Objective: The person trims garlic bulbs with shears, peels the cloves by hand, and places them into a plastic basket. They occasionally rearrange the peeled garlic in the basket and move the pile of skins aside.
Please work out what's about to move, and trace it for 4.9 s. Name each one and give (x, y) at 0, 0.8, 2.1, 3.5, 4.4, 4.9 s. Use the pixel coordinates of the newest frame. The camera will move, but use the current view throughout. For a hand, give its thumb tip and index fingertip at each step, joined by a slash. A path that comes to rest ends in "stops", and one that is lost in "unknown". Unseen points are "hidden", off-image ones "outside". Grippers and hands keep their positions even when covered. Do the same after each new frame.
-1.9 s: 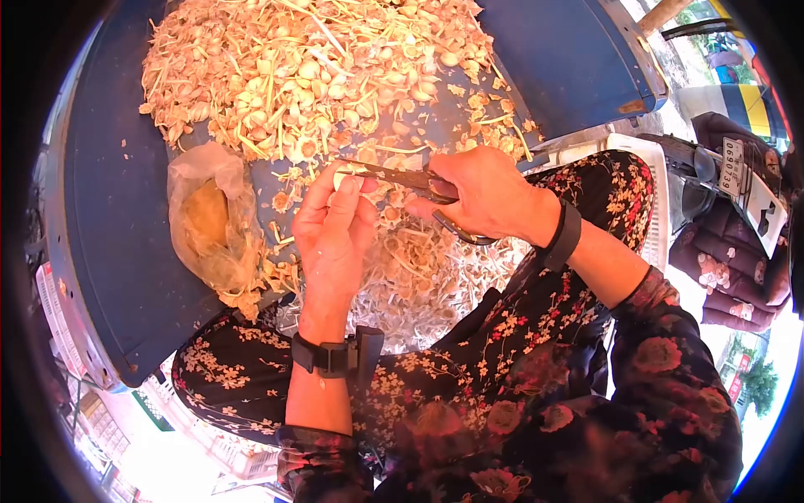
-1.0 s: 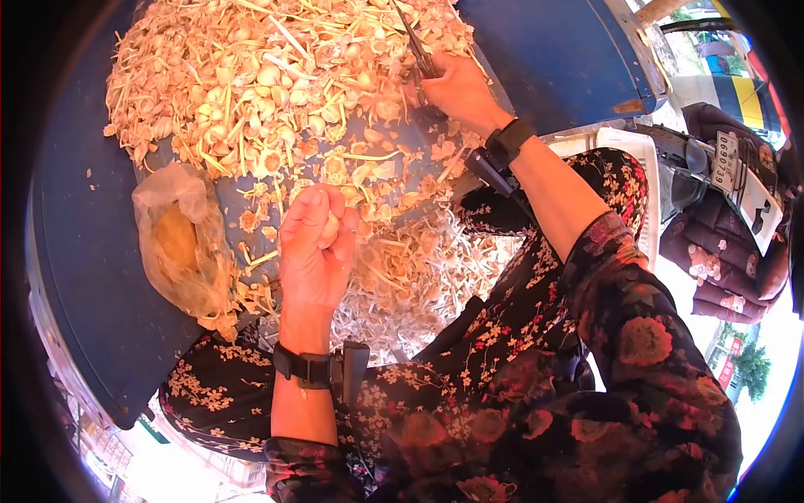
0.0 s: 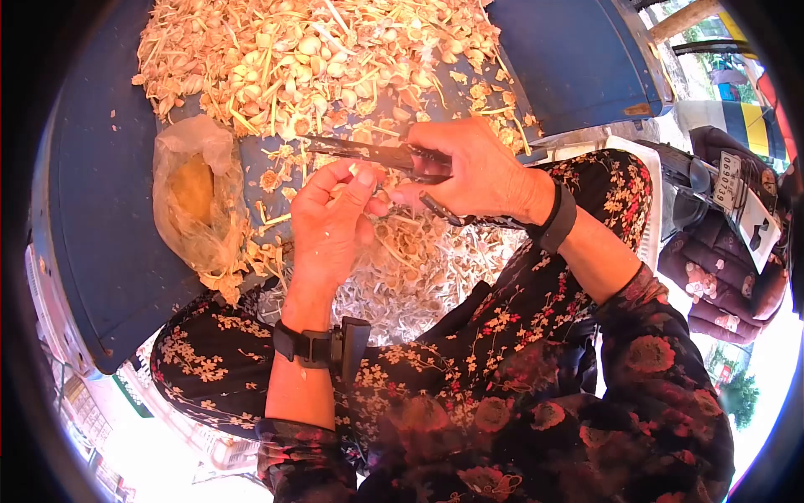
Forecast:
dark metal shears: (402, 157) (432, 81) (420, 162) (397, 68) (406, 169) (401, 81)
handful of garlic cloves: hidden hidden (353, 171) (369, 164) (328, 159) (355, 182)
left hand: (374, 175)/(372, 166) (349, 161)/(357, 159) (351, 185)/(362, 156) (361, 168)/(366, 147) (328, 162)/(320, 137) (346, 155)/(354, 138)
right hand: (407, 193)/(427, 164) (428, 99)/(442, 94) (433, 206)/(466, 159) (405, 84)/(416, 73) (398, 199)/(432, 177) (404, 107)/(413, 96)

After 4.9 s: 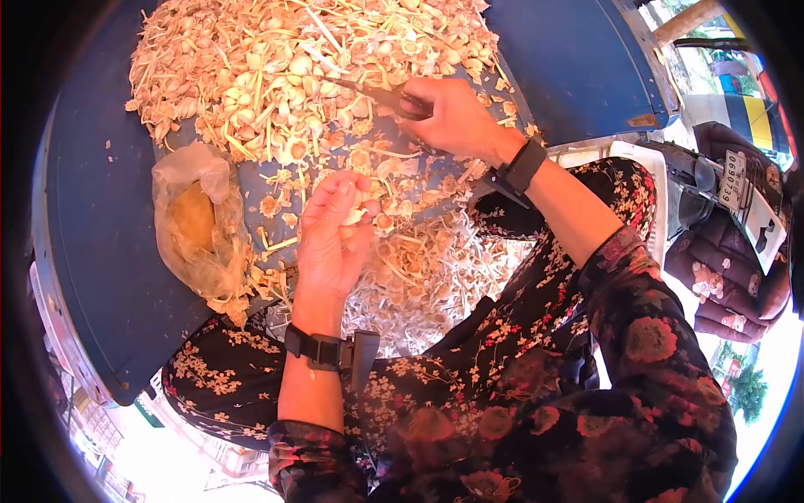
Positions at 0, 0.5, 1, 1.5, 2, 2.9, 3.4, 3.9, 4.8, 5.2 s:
dark metal shears: (396, 101) (398, 165) (416, 159) (447, 72) (368, 156) (406, 182) (417, 170) (286, 71) (309, 244) (352, 195)
handful of garlic cloves: (353, 211) (333, 217) (317, 195) (344, 193) (349, 207) (317, 218) (315, 225) (174, 432) hidden hidden
left hand: (342, 185)/(350, 165) (325, 193)/(327, 178) (330, 184)/(328, 168) (347, 181)/(348, 167) (327, 194)/(340, 173) (345, 228)/(342, 197) (344, 236)/(346, 204) (174, 419)/(164, 412) (350, 235)/(352, 201) (263, 213)/(277, 202)
right hand: (400, 128)/(409, 115) (403, 216)/(434, 169) (413, 179)/(447, 166) (430, 101)/(439, 98) (365, 186)/(365, 162) (432, 202)/(453, 170) (403, 203)/(432, 180) (305, 89)/(318, 79) (357, 245)/(364, 210) (373, 239)/(400, 186)

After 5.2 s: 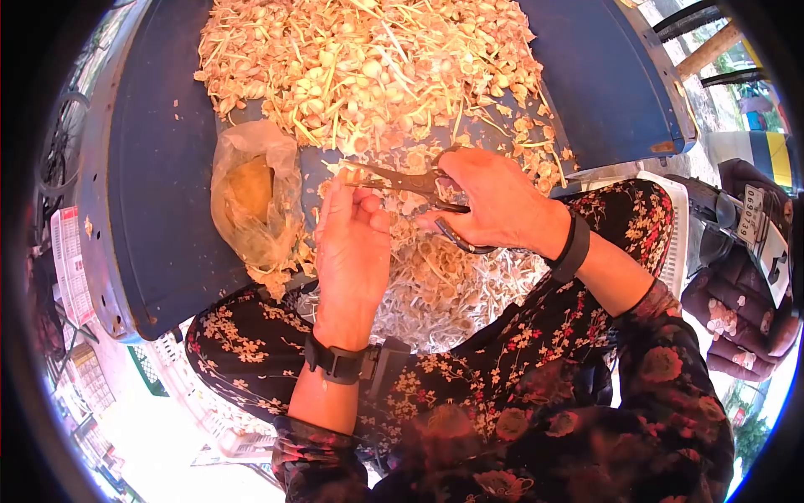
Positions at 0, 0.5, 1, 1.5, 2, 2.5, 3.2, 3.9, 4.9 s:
dark metal shears: (415, 184) (426, 123) (376, 116) (396, 133) (343, 119) (379, 143) (404, 170) (409, 211) (361, 169)
garlic clove: (345, 176) (344, 192) (360, 217) hidden hidden hidden hidden hidden hidden
handful of garlic cloves: hidden hidden hidden (354, 183) (344, 210) (365, 171) (347, 199) (337, 198) (306, 239)
left hand: (336, 184)/(349, 178) (330, 197)/(345, 180) (354, 180)/(365, 181) (351, 177)/(363, 176) (326, 192)/(336, 181) (370, 181)/(364, 162) (331, 178)/(351, 177) (320, 185)/(340, 181) (280, 207)/(295, 201)
right hand: (429, 224)/(456, 182) (406, 147)/(432, 147) (375, 149)/(381, 135) (376, 158)/(377, 154) (357, 131)/(362, 122) (377, 177)/(378, 167) (416, 208)/(448, 175) (401, 241)/(447, 249) (374, 188)/(376, 175)

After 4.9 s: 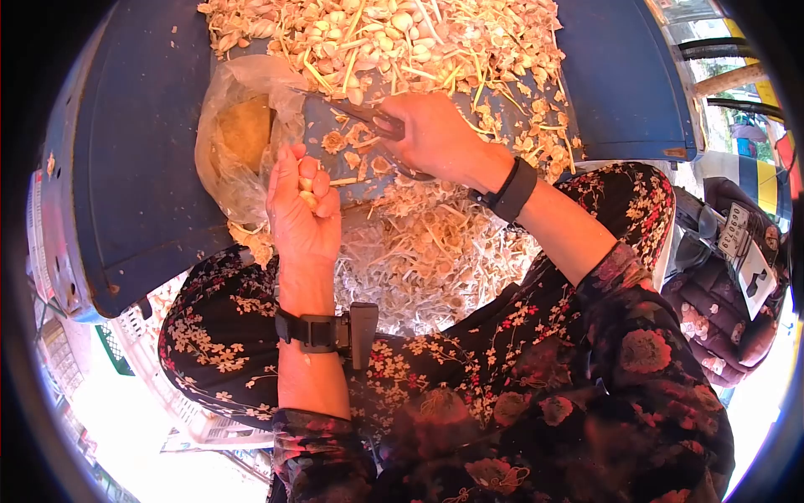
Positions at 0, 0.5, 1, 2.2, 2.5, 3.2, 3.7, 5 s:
dark metal shears: (377, 121) (350, 69) (353, 80) (338, 80) (363, 96) (426, 161) (452, 114) (382, 170)
handful of garlic cloves: (306, 192) (312, 188) hidden (318, 172) (335, 177) (358, 161) (362, 158) (384, 188)
left hand: (281, 152)/(298, 147) (287, 148)/(300, 141) (336, 138)/(340, 131) (301, 141)/(310, 129) (318, 139)/(334, 135) (350, 143)/(349, 131) (345, 138)/(352, 121) (376, 141)/(388, 133)
right hand: (388, 143)/(392, 130) (362, 88)/(373, 81) (353, 109)/(364, 98) (346, 103)/(357, 89) (361, 126)/(371, 106) (423, 195)/(466, 171) (424, 135)/(452, 136) (410, 148)/(408, 132)

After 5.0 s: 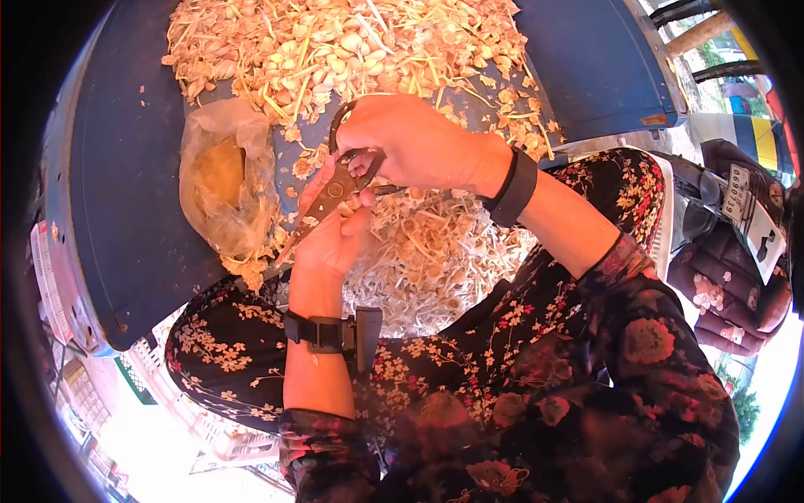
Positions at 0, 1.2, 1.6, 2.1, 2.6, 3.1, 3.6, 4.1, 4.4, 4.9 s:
dark metal shears: (339, 189) (389, 75) (398, 82) (322, 160) (396, 146) (413, 158) (412, 93) (375, 141) (301, 329) (403, 317)
handful of garlic cloves: (348, 205) (338, 193) (356, 194) (340, 185) (321, 175) (310, 170) (351, 170) (332, 215) (287, 361) hidden
left hand: (333, 162)/(346, 152) (313, 166)/(334, 171) (340, 154)/(362, 156) (362, 158)/(372, 165) (311, 150)/(326, 145) (316, 155)/(325, 143) (364, 149)/(367, 140) (331, 162)/(347, 152) (240, 335)/(259, 318) (181, 400)/(175, 395)
right hand: (363, 164)/(356, 149) (407, 89)/(413, 81) (402, 101)/(409, 94) (373, 168)/(359, 144) (411, 191)/(448, 152) (407, 190)/(447, 163) (374, 155)/(396, 135) (330, 199)/(369, 183) (293, 366)/(300, 331) (380, 348)/(392, 324)

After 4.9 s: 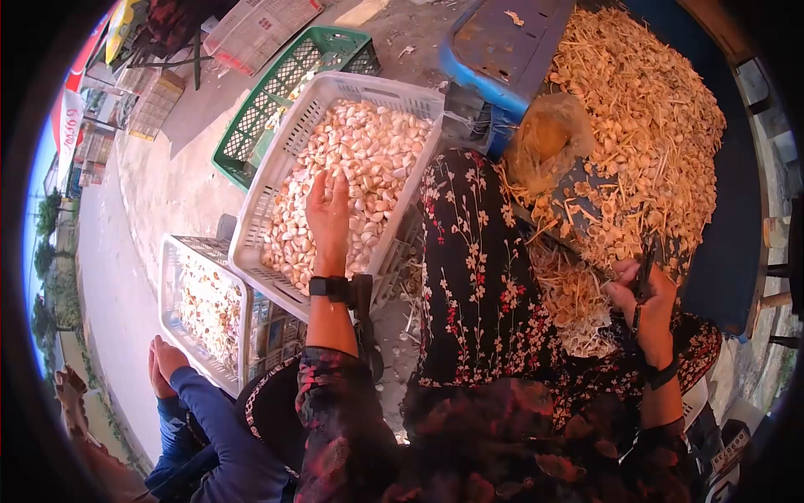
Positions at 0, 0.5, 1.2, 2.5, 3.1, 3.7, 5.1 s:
dark metal shears: (643, 277) (621, 296) (631, 320) (671, 271) (648, 243) (672, 274) (734, 310)
loose garlic skins and stalks: (590, 224) (590, 224) (590, 224) (607, 248) (599, 250) (599, 270) (565, 301)
left hand: (339, 183)/(324, 177) (365, 155)/(349, 133) (400, 192)/(387, 167) (623, 216)/(617, 191) (630, 256)/(642, 224) (618, 273)/(625, 248) (580, 314)/(590, 287)
right hand: (611, 287)/(627, 280) (599, 307)/(611, 298) (610, 331)/(620, 324) (662, 279)/(670, 278) (642, 259)/(654, 256) (666, 280)/(667, 277) (724, 304)/(724, 303)

